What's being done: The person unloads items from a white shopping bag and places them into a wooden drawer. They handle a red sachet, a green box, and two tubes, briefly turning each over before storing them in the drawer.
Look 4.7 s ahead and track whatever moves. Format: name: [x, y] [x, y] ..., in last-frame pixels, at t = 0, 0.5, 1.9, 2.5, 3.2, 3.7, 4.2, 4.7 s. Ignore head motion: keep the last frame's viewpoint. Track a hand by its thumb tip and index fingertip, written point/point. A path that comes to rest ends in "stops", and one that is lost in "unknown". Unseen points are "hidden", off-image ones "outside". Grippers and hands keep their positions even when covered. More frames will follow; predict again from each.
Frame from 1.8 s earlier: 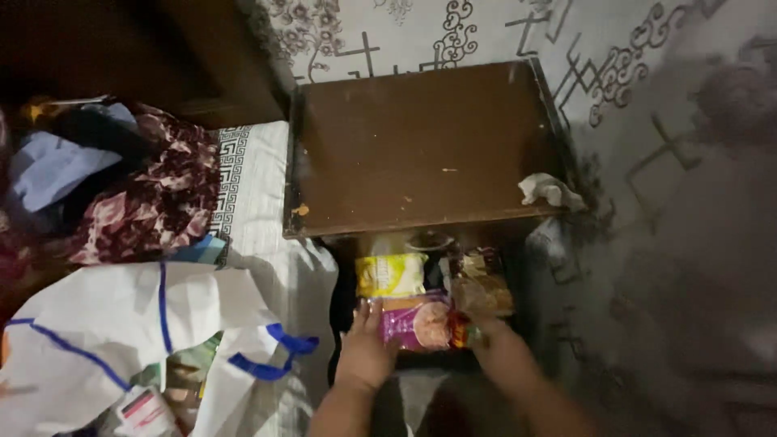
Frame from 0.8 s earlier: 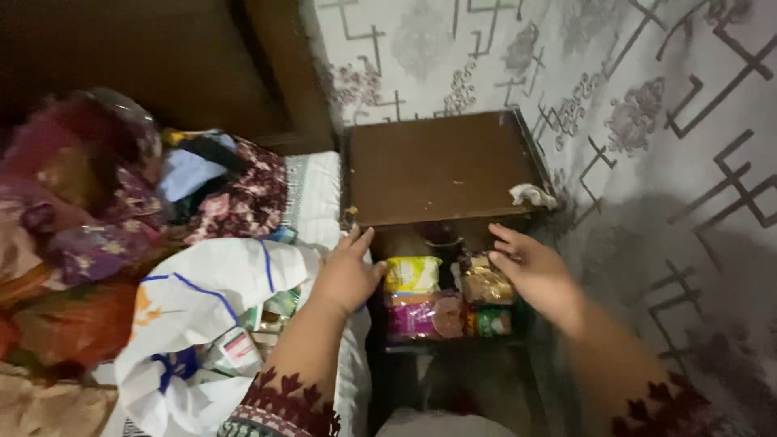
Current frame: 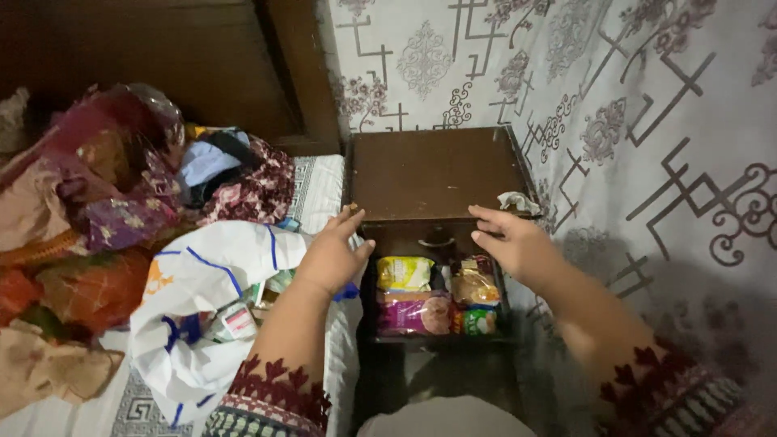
white shopping bag with blue trim: [225, 313] [225, 313] [225, 313] [225, 313] [225, 313] [225, 313] [243, 313] [255, 313]
left hand: [371, 245]/[361, 211] [375, 253]/[359, 221] [305, 264]/[292, 248] [204, 284]/[201, 272] [132, 314]/[135, 306] [147, 314]/[148, 313] [145, 320]/[152, 305] [118, 279]/[89, 253]
right hand: [476, 238]/[474, 209] [466, 227]/[458, 202] [399, 229]/[392, 208] [296, 247]/[295, 223] [200, 254]/[204, 240] [199, 264]/[199, 256] [208, 266]/[207, 264] [215, 285]/[205, 278]

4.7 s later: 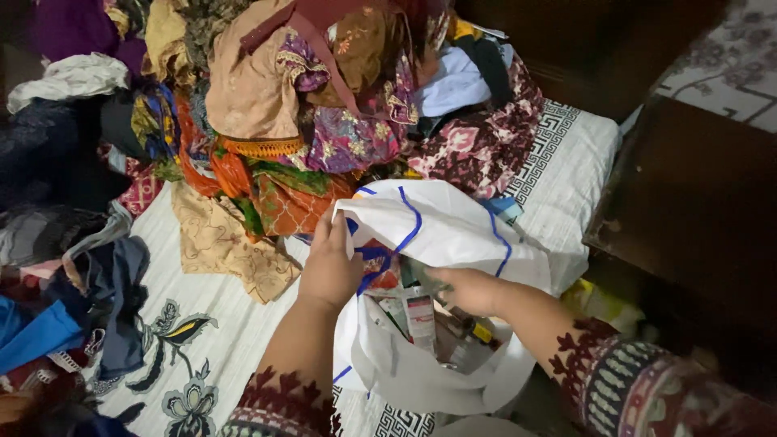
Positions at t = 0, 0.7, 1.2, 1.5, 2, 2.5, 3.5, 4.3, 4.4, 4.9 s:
white shopping bag with blue trim: [435, 295] [423, 298] [424, 299] [435, 302] [421, 289] [420, 292] [422, 304] [429, 305] [429, 305] [417, 302]
red chili powder sachet: [382, 279] [382, 279] [382, 279] [382, 279] [382, 279] [382, 279] [382, 279] [382, 279] [382, 279] [397, 335]
green box: hidden [435, 270] [435, 282] [428, 286] [452, 287] [413, 259] [435, 265] stops
left hand: [357, 257]/[339, 205] [306, 246]/[303, 196] [364, 289]/[352, 271] [358, 297]/[339, 287] [311, 341]/[295, 312] [300, 359]/[276, 305] [309, 378]/[269, 339] [317, 339]/[273, 324] [318, 337]/[274, 323] [323, 333]/[276, 314]
right hand: [442, 298]/[429, 272] [465, 221]/[464, 193] [458, 284]/[452, 270] [453, 308]/[440, 290] [467, 277]/[471, 276] [428, 254]/[415, 237] outside/[310, 414] [397, 335]/[397, 316] [393, 323]/[400, 312] [425, 327]/[424, 323]

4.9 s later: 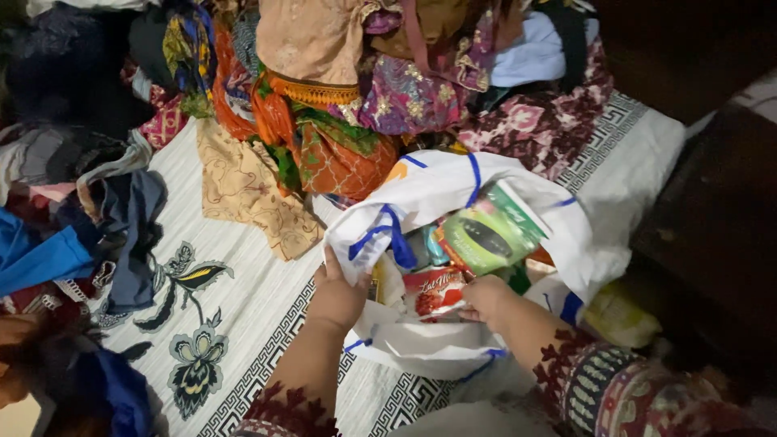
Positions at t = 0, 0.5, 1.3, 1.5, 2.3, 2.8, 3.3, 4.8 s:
red chili powder sachet: [436, 293] [492, 278] outside outside hidden hidden hidden hidden
left hand: [369, 273]/[319, 245] [388, 283]/[345, 242] [513, 303]/[489, 277] [567, 327]/[554, 310] outside outside outside outside
right hand: [461, 291]/[458, 288] [510, 278]/[499, 268] [662, 375]/[625, 336] outside/[685, 390] outside outside outside outside

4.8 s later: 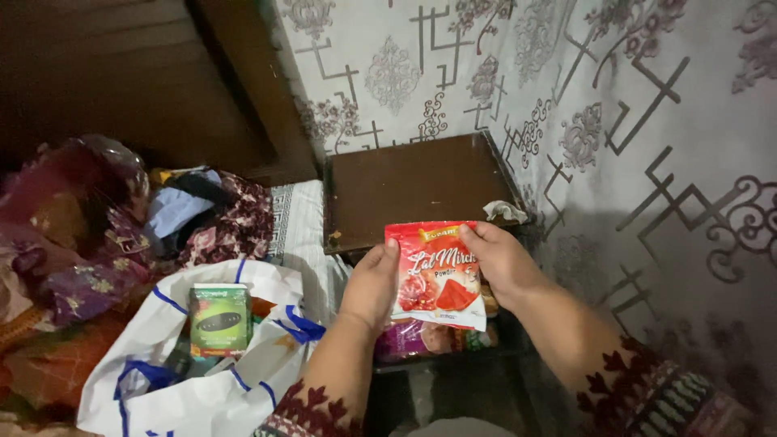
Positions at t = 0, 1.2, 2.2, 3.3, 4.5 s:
red chili powder sachet: [436, 274] [397, 265] [416, 288] [387, 252] [401, 240]
left hand: [391, 241]/[410, 254] [334, 239]/[362, 246] [374, 252]/[390, 262] [336, 233]/[386, 226] [342, 254]/[370, 229]
right hand: [462, 228]/[447, 234] [471, 237]/[441, 243] [441, 258]/[430, 260] [412, 286]/[397, 230] [439, 234]/[460, 190]

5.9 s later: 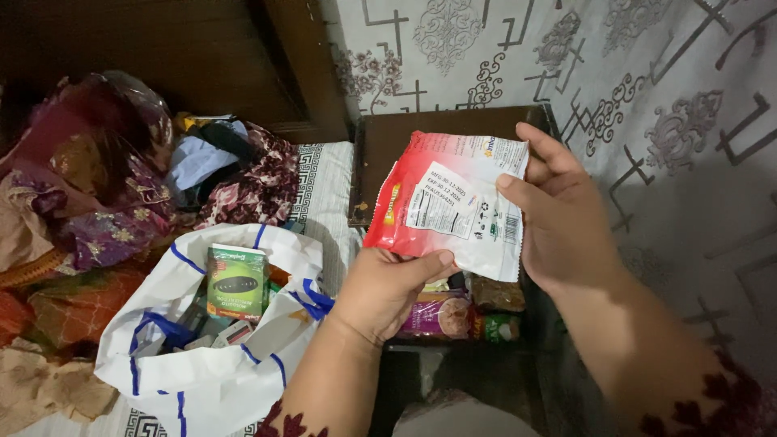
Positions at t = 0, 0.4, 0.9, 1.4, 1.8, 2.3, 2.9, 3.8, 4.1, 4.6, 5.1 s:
red chili powder sachet: [452, 204] [453, 203] [452, 197] [447, 218] [493, 250] [513, 284] [480, 303] [461, 283] stops
left hand: [444, 255]/[448, 221] [451, 256]/[450, 211] [454, 250]/[454, 212] [459, 256]/[442, 198] [443, 264]/[439, 243] [437, 287]/[430, 277] [449, 321]/[443, 313] [456, 312]/[451, 298] [467, 293]/[467, 274] [483, 254]/[475, 233] [473, 255]/[466, 225]
right hand: [508, 182]/[517, 129] [511, 182]/[520, 129] [511, 177]/[529, 126] [471, 254]/[466, 193] [511, 259]/[505, 243] [524, 286]/[527, 258] [475, 305]/[483, 297] [475, 307]/[476, 306] [489, 296]/[490, 287] [517, 254]/[513, 240] [514, 243]/[506, 222]

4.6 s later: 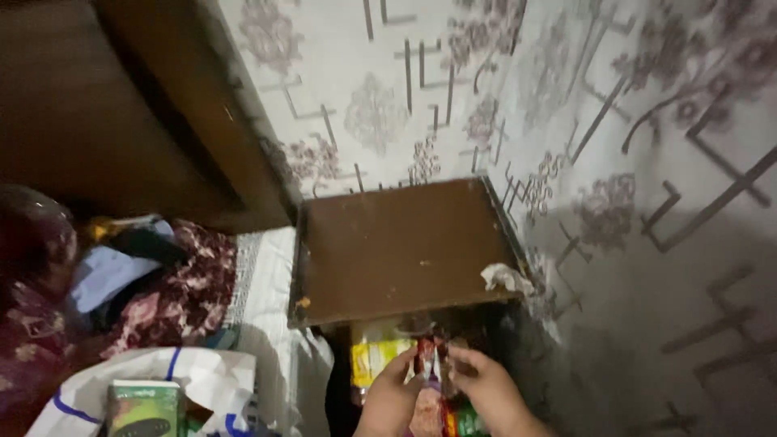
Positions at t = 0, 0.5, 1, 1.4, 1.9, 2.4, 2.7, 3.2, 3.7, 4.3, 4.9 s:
white shopping bag with blue trim: [146, 398] [146, 398] [146, 398] [146, 398] [146, 398] [146, 398] [146, 398] [146, 398] [146, 398] [146, 398] outside
left hand: [421, 377]/[413, 351] [398, 404]/[393, 366] [376, 436]/[373, 392] outside/[368, 405] outside/[365, 410] outside outside outside outside outside outside
right hand: [452, 372]/[450, 354] [435, 387]/[430, 359] [433, 418]/[425, 383] [425, 426]/[416, 387] [420, 432]/[409, 393] outside/[346, 436] outside outside outside outside outside

